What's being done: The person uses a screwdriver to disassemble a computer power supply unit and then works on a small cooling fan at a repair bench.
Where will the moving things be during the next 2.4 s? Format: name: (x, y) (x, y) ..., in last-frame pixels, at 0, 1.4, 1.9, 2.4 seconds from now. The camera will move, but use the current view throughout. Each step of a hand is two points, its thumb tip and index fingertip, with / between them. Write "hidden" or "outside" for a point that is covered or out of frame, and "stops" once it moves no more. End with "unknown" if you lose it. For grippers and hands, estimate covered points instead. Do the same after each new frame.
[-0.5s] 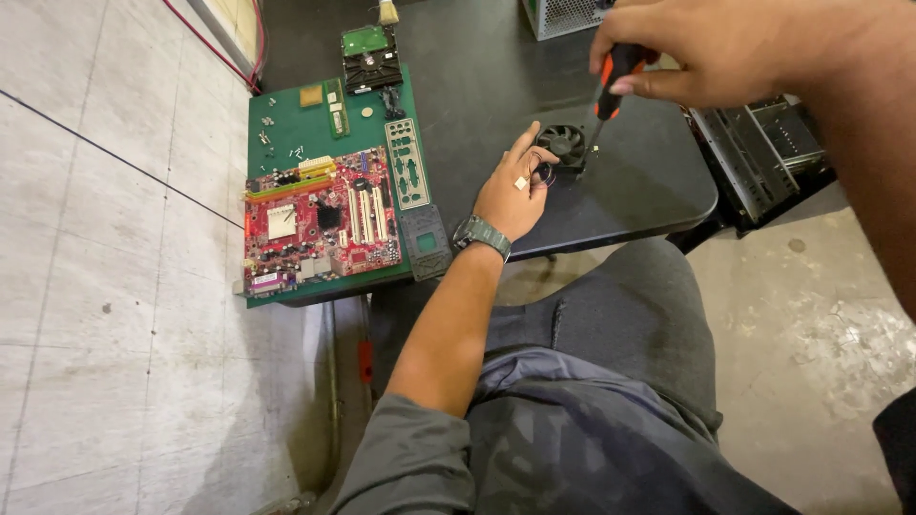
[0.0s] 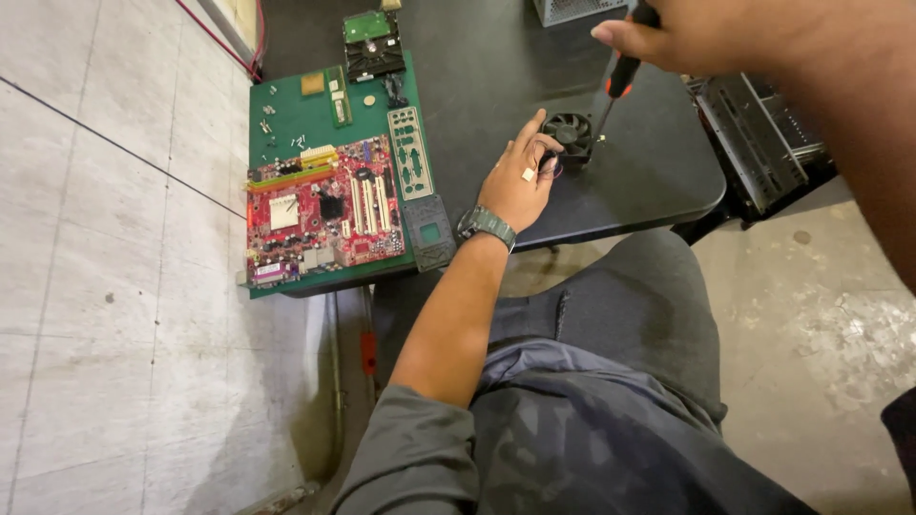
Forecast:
orange and black screwdriver: (618, 83) (614, 85) (613, 85) (680, 19)
left hand: (545, 162)/(549, 120) (553, 163)/(545, 109) (565, 172)/(550, 117) (587, 154)/(551, 131)
right hand: (604, 40)/(667, 39) (613, 68)/(632, 27) (606, 72)/(643, 32) outside

